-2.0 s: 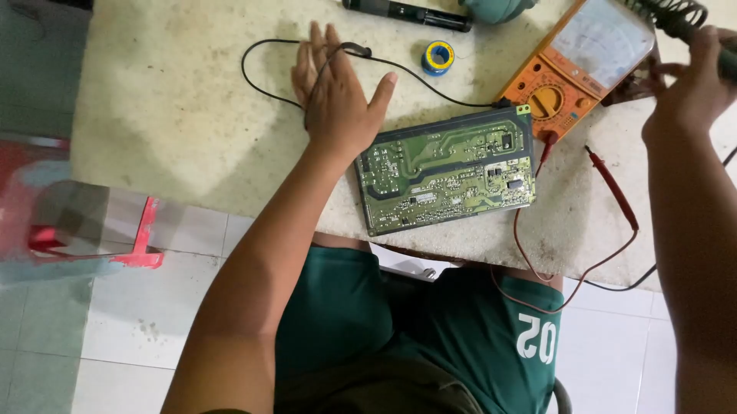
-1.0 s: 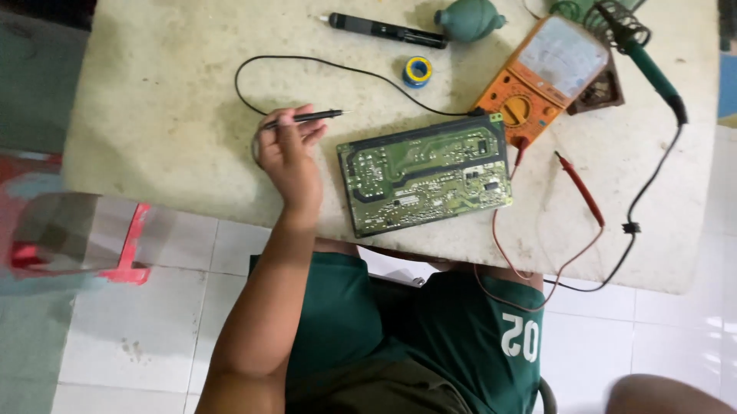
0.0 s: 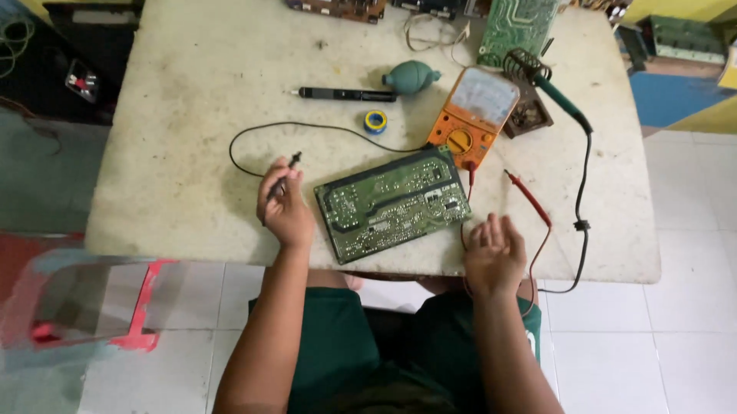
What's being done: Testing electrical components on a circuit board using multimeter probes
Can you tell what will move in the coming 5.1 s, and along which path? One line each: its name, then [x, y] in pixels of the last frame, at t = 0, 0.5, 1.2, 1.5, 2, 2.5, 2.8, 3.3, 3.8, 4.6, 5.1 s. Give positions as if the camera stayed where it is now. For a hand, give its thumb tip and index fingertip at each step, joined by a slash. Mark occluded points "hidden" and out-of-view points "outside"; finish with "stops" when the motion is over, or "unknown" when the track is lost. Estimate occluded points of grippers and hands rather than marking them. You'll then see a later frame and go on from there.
black multimeter probe: [284, 176] [332, 207] [390, 211] [392, 211] [394, 212] stops
red multimeter probe: [530, 198] [527, 202] [475, 240] [469, 235] [466, 234] [465, 234] [465, 233] [466, 234] [465, 234] [483, 247] [483, 245]
left hand: [291, 176]/[285, 172] [347, 203]/[344, 200] [398, 208]/[396, 205] [401, 210]/[400, 207] [404, 211]/[403, 208] [407, 212]/[406, 208] stops
right hand: [510, 228]/[503, 220] [534, 205]/[532, 198] [465, 236]/[478, 243] [462, 233]/[474, 241] [461, 232]/[472, 240] [461, 231]/[471, 239] [461, 232]/[472, 239] [460, 231]/[471, 238] [460, 231]/[471, 238] [476, 243]/[491, 253] [477, 242]/[489, 250]

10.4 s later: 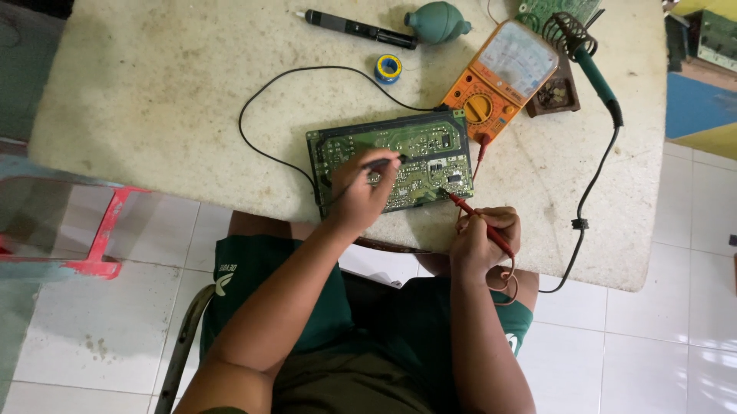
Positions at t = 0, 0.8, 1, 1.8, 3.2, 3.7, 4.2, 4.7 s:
black multimeter probe: [383, 162] [321, 91] [321, 91] [321, 91] [319, 81] [418, 123] [410, 129] [403, 126]
red multimeter probe: [480, 223] [480, 221] [481, 224] [483, 223] [490, 220] [490, 210] [481, 171] [479, 172]
left hand: [393, 157]/[395, 157] [348, 153]/[315, 113] [353, 225]/[338, 204] [337, 249]/[331, 251] [326, 82]/[327, 83] [420, 126]/[426, 120] [414, 130]/[416, 125] [410, 129]/[413, 126]
right hand: [473, 217]/[484, 226] [471, 218]/[484, 227] [471, 218]/[482, 227] [474, 215]/[485, 226] [481, 213]/[495, 226] [487, 210]/[494, 210] [478, 168]/[484, 176] [477, 168]/[481, 178]

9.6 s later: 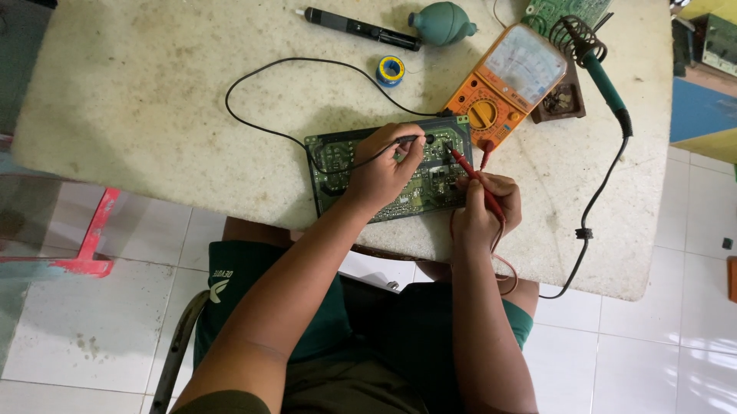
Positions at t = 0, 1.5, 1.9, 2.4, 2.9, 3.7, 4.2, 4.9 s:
left hand: [420, 137]/[424, 135] [420, 137]/[424, 137] [421, 137]/[425, 137] [413, 134]/[419, 134] stops

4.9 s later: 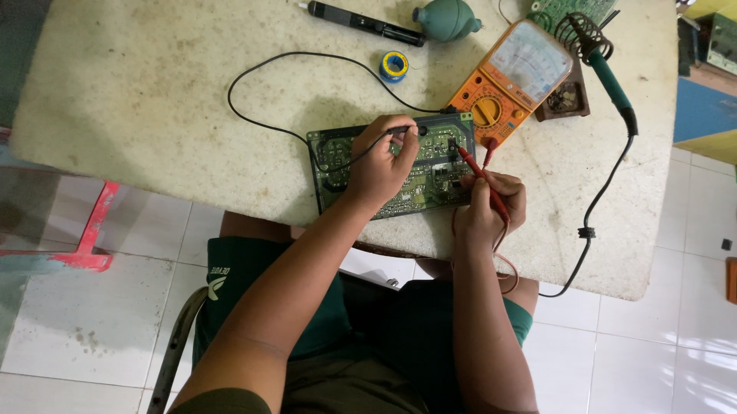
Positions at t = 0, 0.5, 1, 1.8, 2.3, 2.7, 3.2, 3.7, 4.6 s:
red multimeter probe: [484, 183] [484, 183] [495, 189] [492, 185] [492, 185] [492, 185] [492, 185] [492, 185] [499, 200]
right hand: [482, 177]/[484, 185] [481, 177]/[484, 185] [493, 183]/[499, 192] [492, 181]/[496, 190] [491, 181]/[495, 191] [491, 181]/[495, 190] [491, 182]/[496, 191] [492, 181]/[496, 188] [498, 196]/[502, 203]

